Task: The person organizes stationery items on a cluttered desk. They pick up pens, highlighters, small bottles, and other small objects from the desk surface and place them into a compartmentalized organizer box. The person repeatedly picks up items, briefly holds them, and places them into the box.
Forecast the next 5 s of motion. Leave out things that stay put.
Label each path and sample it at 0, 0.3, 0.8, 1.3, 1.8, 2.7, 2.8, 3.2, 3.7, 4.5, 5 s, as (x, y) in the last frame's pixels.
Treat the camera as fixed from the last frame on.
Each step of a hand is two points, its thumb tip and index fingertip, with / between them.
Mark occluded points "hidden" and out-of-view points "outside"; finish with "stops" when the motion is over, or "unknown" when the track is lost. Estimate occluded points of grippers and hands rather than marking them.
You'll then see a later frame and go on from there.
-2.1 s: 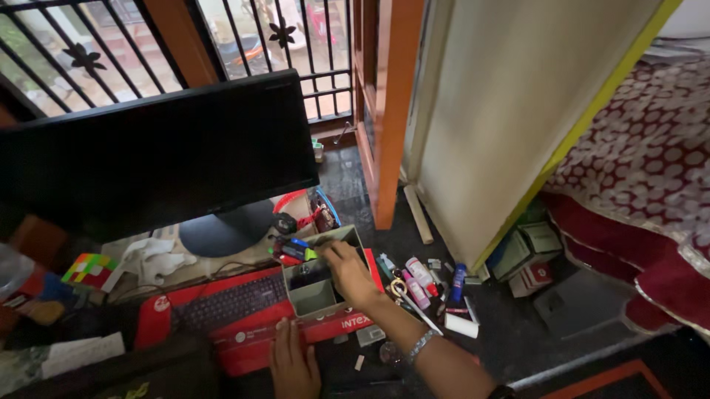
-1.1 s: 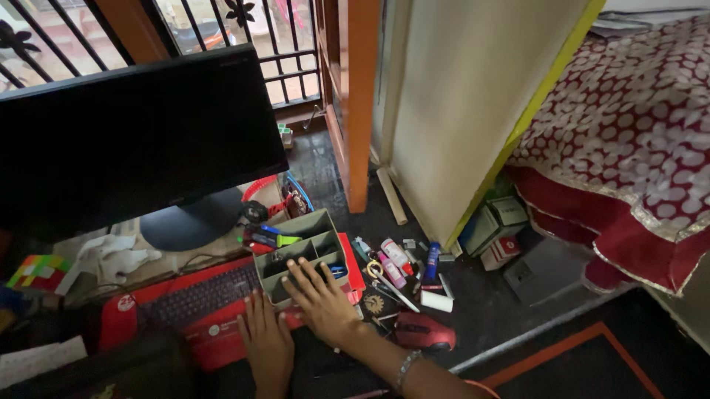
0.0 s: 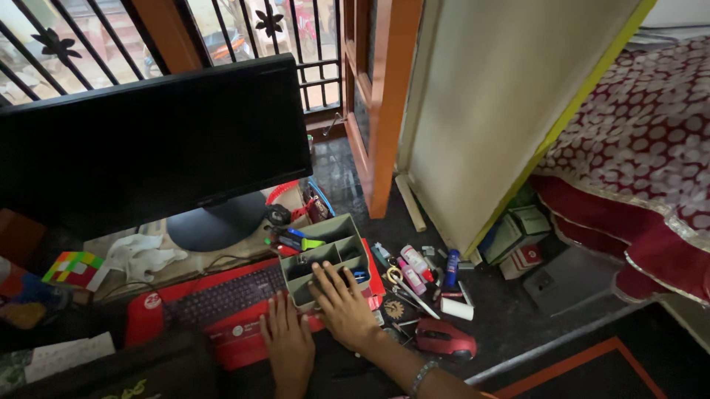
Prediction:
green and white pen: (380, 259) (380, 259) (380, 259) (380, 259) (380, 259) (380, 259) (380, 259) (380, 259) (380, 259) (383, 262) (375, 231)
right hand: (318, 315)/(313, 281) (319, 314)/(313, 280) (320, 314)/(312, 281) (316, 313)/(312, 280) (317, 311)/(312, 281) (317, 313)/(314, 282) (317, 313)/(314, 281) (315, 314)/(313, 282) (387, 290)/(386, 265) (401, 266)/(395, 255) (372, 222)/(369, 217)

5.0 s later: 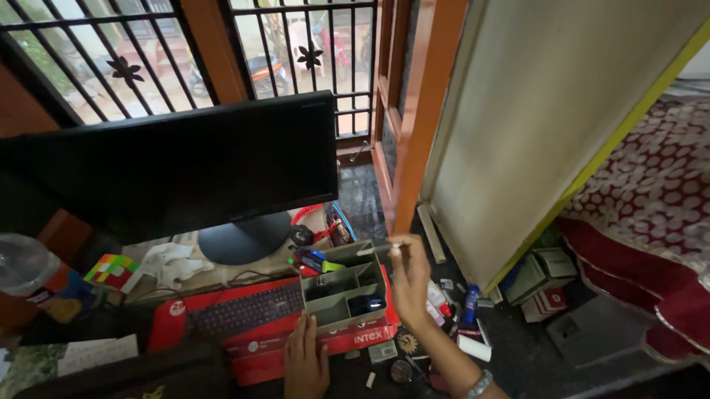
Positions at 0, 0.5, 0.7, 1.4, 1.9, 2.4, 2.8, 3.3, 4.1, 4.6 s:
green and white pen: (396, 257) (344, 253) (335, 261) (338, 263) (338, 263) (338, 263) hidden hidden hidden hidden
black pen with green cap: hidden hidden hidden hidden (361, 381) (368, 256) (350, 260) (343, 263) (337, 261) (338, 261)
left hand: (324, 346)/(310, 318) (324, 348)/(310, 318) (323, 348)/(310, 318) (321, 344)/(311, 318) (318, 346)/(309, 319) (319, 345)/(310, 318) (313, 341)/(307, 329) (380, 372)/(380, 358) outside/(380, 394) outside/(368, 396)
right hand: (394, 248)/(392, 243) (344, 250)/(341, 244) (341, 264)/(337, 256) outside/(354, 388) (355, 389)/(351, 375) (367, 262)/(371, 253) (353, 263)/(354, 254) (351, 267)/(351, 256) (356, 277)/(353, 266) (356, 282)/(352, 272)

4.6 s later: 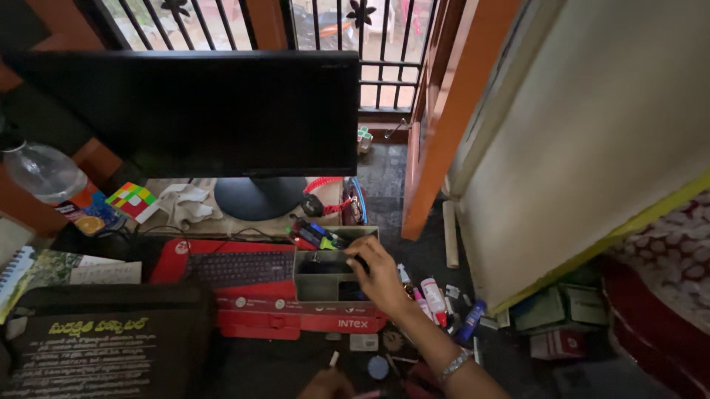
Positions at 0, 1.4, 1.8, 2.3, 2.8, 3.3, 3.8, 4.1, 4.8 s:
pink pen: (368, 395) (346, 230) (348, 228) (352, 232) stops
small teal stapler-like item: (404, 276) (404, 276) (404, 276) (404, 276) (399, 269) (412, 258) (371, 251) (365, 254) hidden
left hand: (346, 378)/(345, 372) (327, 250)/(338, 223) (328, 253)/(334, 216) (352, 282)/(345, 247) stops
right hand: (349, 263)/(348, 251) (355, 228)/(358, 222) (357, 242)/(351, 228) (365, 271)/(353, 245) (398, 280)/(404, 265) (407, 264)/(415, 246) (374, 255)/(367, 239) (371, 254)/(365, 237) (375, 255)/(371, 240)

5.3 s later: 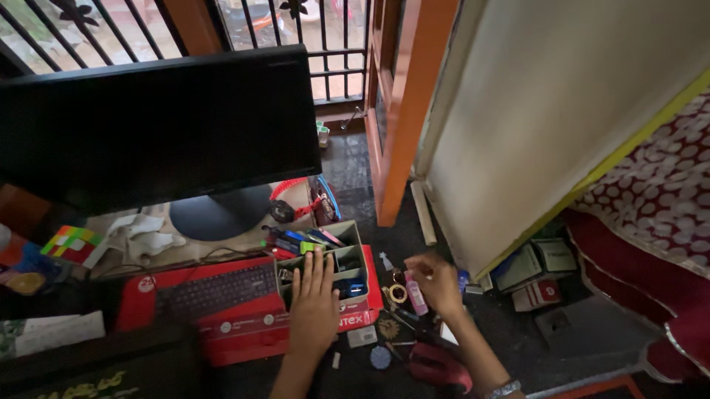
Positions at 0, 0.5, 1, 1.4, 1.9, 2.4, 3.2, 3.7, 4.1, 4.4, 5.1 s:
gold-rimmed wristwatch: (397, 293) (395, 292) (424, 257) (360, 268) (347, 281) (343, 285) (348, 270) (338, 261) (354, 271) (354, 276) (349, 279)
left hand: (336, 288)/(327, 253) (336, 290)/(326, 255) (331, 294)/(321, 251) (314, 301)/(320, 256) (309, 303)/(319, 256) (312, 302)/(320, 257) (340, 276)/(336, 263) (327, 266)/(330, 264) (348, 289)/(348, 285) (342, 294)/(343, 283) (344, 285)/(340, 273)
right hand: (413, 271)/(409, 262) (403, 296)/(393, 283) (434, 254)/(424, 253) (368, 264)/(364, 259) (358, 282)/(351, 275) (351, 283)/(348, 275) (356, 272)/(356, 261) (358, 280)/(358, 262) (369, 254)/(366, 246) (364, 263)/(359, 258) (353, 280)/(349, 270)

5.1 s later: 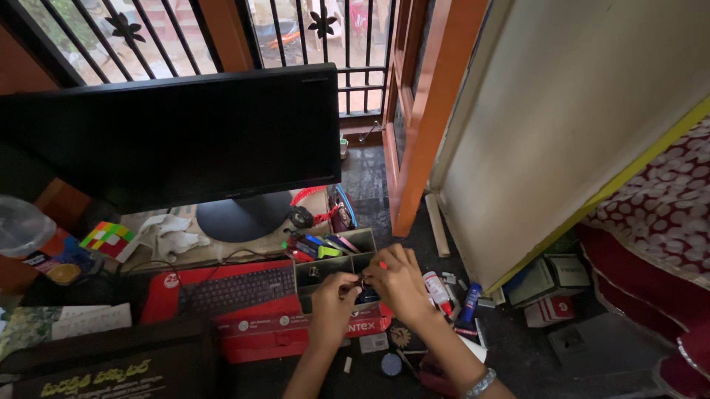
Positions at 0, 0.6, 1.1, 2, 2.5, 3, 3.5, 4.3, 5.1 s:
metal nail clipper: hidden hidden hidden (402, 304) (402, 304) (405, 301) (409, 306) (382, 318) (342, 247)
left hand: (360, 288)/(356, 276) (353, 300)/(353, 290) (349, 307)/(357, 296) (358, 329)/(369, 322) (381, 355)/(389, 330) (379, 356)/(387, 338) (380, 355)/(390, 338) (379, 324)/(378, 317) (304, 286)/(309, 269)
right hand: (369, 282)/(366, 273) (381, 287)/(375, 275) (385, 295)/(377, 284) (377, 350)/(372, 344) (426, 320)/(417, 306) (416, 321)/(410, 308) (425, 316)/(415, 308) (382, 326)/(380, 314) (347, 256)/(354, 242)

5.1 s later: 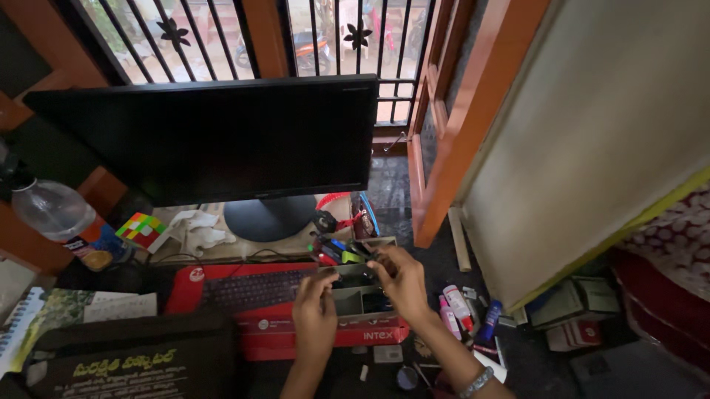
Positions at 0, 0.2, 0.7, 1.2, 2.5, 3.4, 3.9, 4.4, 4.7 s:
metal nail clipper: (366, 254) (362, 258) (372, 268) hidden hidden hidden hidden hidden hidden
small white eraser: (364, 372) (364, 372) (364, 372) (364, 372) (364, 372) (364, 372) (369, 346) (379, 306) (372, 303)
small dark oval object: (359, 350) (359, 350) (359, 350) (359, 350) (371, 348) (371, 298) (372, 297) hidden hidden
left hand: (327, 290)/(333, 274) (330, 295)/(340, 277) (339, 304)/(347, 284) (337, 313)/(348, 287) (371, 358)/(373, 345) (357, 364)/(366, 344) (371, 358)/(368, 330) (374, 324)/(365, 293) (349, 324)/(354, 300)
right hand: (370, 264)/(378, 250) (368, 268)/(371, 257) (376, 268)/(373, 260) (390, 291)/(383, 281) (370, 351)/(370, 337) (383, 302)/(372, 295) (397, 319)/(387, 311) (379, 313)/(383, 301) (381, 308)/(375, 299)

